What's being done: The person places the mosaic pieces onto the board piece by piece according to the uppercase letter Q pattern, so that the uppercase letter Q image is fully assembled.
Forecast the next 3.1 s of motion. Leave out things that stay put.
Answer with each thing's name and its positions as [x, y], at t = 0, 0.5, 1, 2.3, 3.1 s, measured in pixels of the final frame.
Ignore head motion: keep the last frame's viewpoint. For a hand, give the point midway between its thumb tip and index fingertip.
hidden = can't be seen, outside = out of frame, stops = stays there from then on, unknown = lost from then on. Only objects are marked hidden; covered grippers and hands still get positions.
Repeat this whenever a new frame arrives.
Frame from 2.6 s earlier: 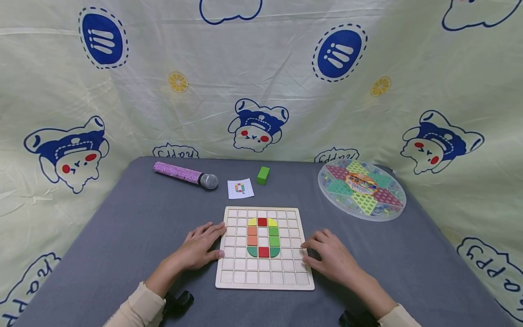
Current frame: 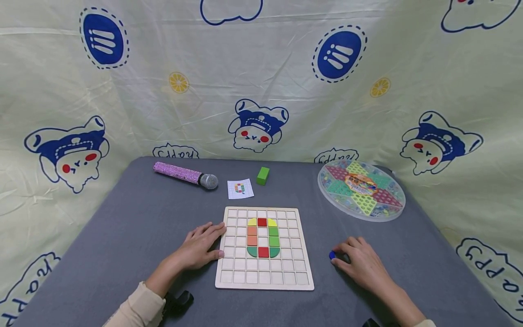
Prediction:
blue quarter-circle mosaic piece: [333, 256] [315, 254] [287, 262] [275, 265] [276, 265]
right hand: [340, 255] [322, 253] [295, 260] [283, 262] [291, 256]

